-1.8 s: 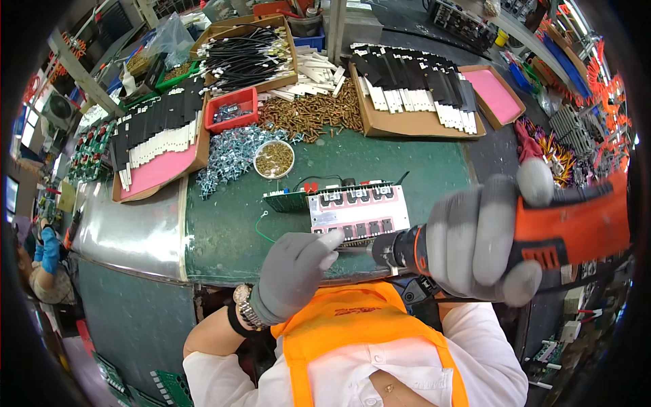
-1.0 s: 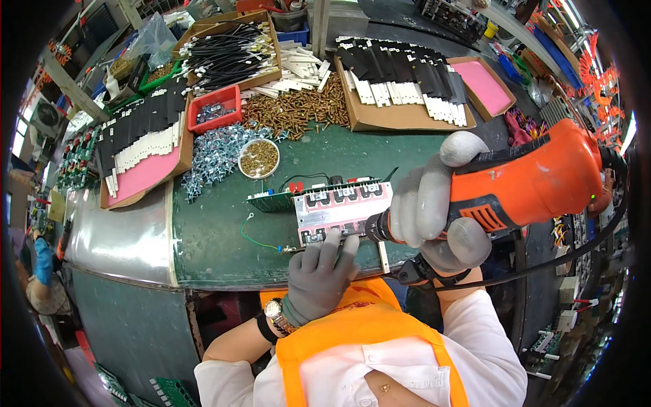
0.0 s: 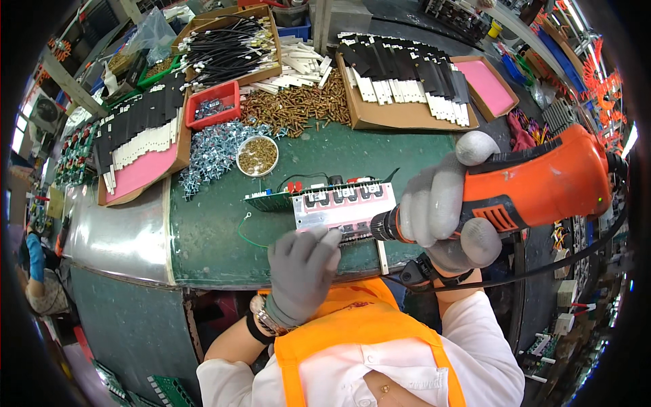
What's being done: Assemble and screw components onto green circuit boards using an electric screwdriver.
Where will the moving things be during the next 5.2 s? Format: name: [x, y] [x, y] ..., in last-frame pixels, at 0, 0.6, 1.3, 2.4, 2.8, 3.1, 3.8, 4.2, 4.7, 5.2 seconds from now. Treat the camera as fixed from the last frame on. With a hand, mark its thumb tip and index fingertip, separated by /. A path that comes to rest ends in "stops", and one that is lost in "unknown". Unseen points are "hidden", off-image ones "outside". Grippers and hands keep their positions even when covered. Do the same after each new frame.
orange electric screwdriver: [493, 195] [499, 194] [515, 204] [488, 217] [457, 236] [447, 233] [457, 227] [535, 235] [541, 250] [544, 232]
left hand: [335, 253]/[337, 236] [337, 239]/[336, 227] [341, 242]/[338, 232] [352, 262]/[351, 239] [347, 259]/[350, 245] [350, 260]/[354, 250] [213, 178]/[209, 177] [268, 210]/[274, 208] [327, 243]/[333, 234] [337, 243]/[340, 234]
right hand: [474, 228]/[462, 118] [484, 226]/[470, 114] [510, 233]/[501, 121] [412, 260]/[416, 152] [377, 301]/[370, 188] [368, 289]/[381, 212] [400, 296]/[390, 200] [551, 285]/[572, 174] [544, 296]/[573, 198] [558, 266]/[565, 160]

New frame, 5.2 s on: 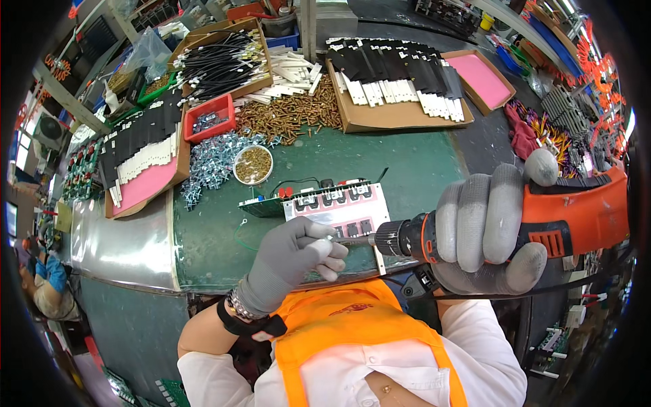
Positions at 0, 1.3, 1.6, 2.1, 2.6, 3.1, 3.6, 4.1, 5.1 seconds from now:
orange electric screwdriver: [524, 222] [524, 222] [510, 204] [492, 230] [460, 222] [472, 214] [511, 190] [509, 111] [512, 143]
brass screw: hidden hidden hidden hidden hidden hidden hidden [336, 156] [371, 174]
small silver screw: [332, 240] [359, 238] [362, 234] [356, 227] [329, 206] hidden hidden hidden hidden
left hand: [326, 244]/[330, 235] [352, 242]/[355, 229] [359, 256]/[359, 228] [365, 256]/[365, 238] [366, 259]/[369, 246] [323, 236]/[335, 214] [317, 138]/[309, 135] [338, 138]/[340, 127] [317, 100]/[304, 97]
right hand: [543, 260]/[544, 139] [539, 253]/[532, 136] [480, 230]/[475, 129] [430, 298]/[454, 191] [336, 225]/[332, 136] [441, 262]/[417, 192] [493, 245]/[472, 160] [546, 134]/[540, 51] [536, 149]/[529, 108]

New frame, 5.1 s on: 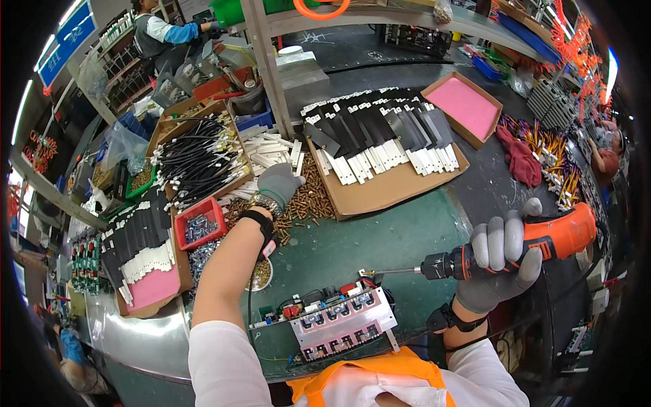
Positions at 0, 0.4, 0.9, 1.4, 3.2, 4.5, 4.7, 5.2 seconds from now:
orange electric screwdriver: [514, 247] [523, 266] [507, 360] outside [380, 401] [331, 406] [321, 365] [278, 372]
white plastic mounting strip: [299, 164] [297, 165] [279, 271] [287, 307] [294, 318] stops
brass screw: [370, 273] [353, 271] [310, 305] [300, 334] stops
brass screw: hidden hidden hidden hidden [310, 270] [308, 310] [292, 323] [295, 320]
left hand: [303, 181]/[289, 179] [290, 190]/[291, 184] [293, 309]/[295, 255] [274, 285]/[282, 262] [289, 296]/[293, 282] [295, 334]/[296, 319] [283, 298]/[277, 273] [291, 302]/[297, 282]
right hand: [539, 254]/[535, 194] [547, 275]/[547, 201] [543, 387]/[589, 286] outside/[378, 342] outside/[405, 366] outside/[310, 341] [310, 388]/[283, 280] [248, 380]/[236, 308]

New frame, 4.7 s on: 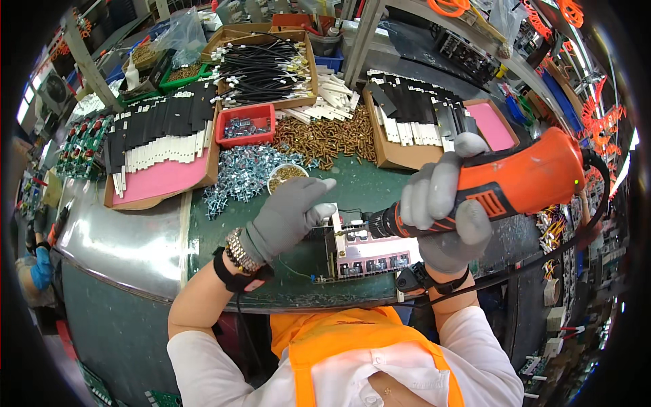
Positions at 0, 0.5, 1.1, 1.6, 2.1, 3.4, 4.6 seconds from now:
orange electric screwdriver: [478, 189] [457, 186] [476, 226] [466, 229] [527, 259] [493, 272] [557, 265]
white strip with black flap: hidden hidden hidden hidden hidden [426, 128] [416, 266]
left hand: [331, 209]/[333, 184] [333, 218]/[339, 203] [333, 216]/[338, 202] [330, 216]/[336, 202] [329, 209]/[335, 191] [435, 140]/[429, 147] [395, 294]/[391, 298]
right hand: [471, 211]/[456, 125] [395, 220]/[395, 145] [438, 282]/[424, 187] [340, 272]/[358, 221] [461, 290]/[478, 232] [477, 263]/[490, 242] [558, 279]/[574, 223]

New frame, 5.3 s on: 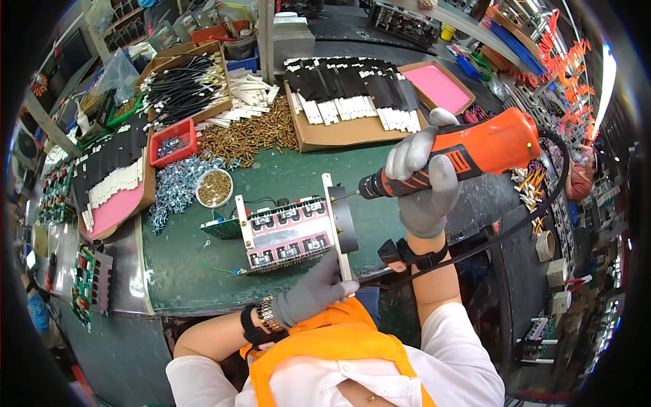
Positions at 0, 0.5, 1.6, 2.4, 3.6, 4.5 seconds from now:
orange electric screwdriver: [453, 155] [415, 111] [452, 174] [431, 177] [419, 141] [358, 170]
left hand: [356, 286]/[356, 259] [367, 282]/[361, 261] [372, 284]/[365, 271] [371, 285]/[370, 278] [223, 185]/[228, 171] [208, 178]/[209, 172]
right hand: [438, 162]/[437, 111] [371, 131]/[367, 80] [447, 201]/[420, 114] [395, 212]/[393, 153] [403, 148]/[395, 85] [384, 216]/[358, 78]

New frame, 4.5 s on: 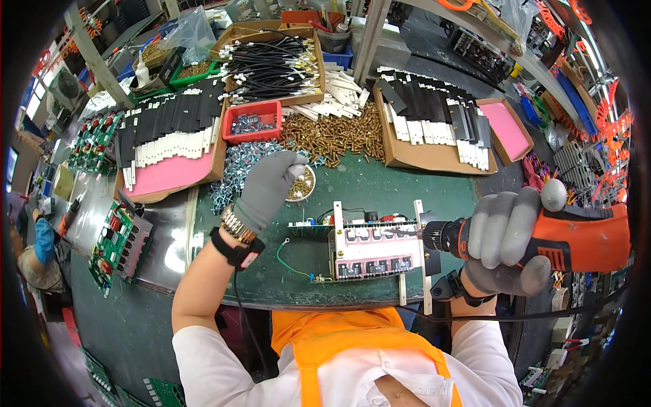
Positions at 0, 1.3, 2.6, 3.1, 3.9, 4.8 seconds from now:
orange electric screwdriver: [534, 238] [519, 204] [536, 184] [544, 193] [550, 216] [545, 227]
small brass screw: hidden [356, 246] [371, 162] [367, 169] hidden hidden
small metal clip: hidden hidden [326, 152] [340, 185] hidden hidden
left hand: [300, 171]/[301, 164] [349, 255]/[350, 243] [319, 156]/[322, 147] [330, 189]/[330, 183] [278, 101]/[280, 97] [294, 84]/[296, 78]
right hand: [538, 271]/[551, 175] [559, 214]/[540, 134] [574, 213]/[574, 136] [573, 227]/[577, 146] [576, 238]/[582, 177] [560, 247]/[562, 178]

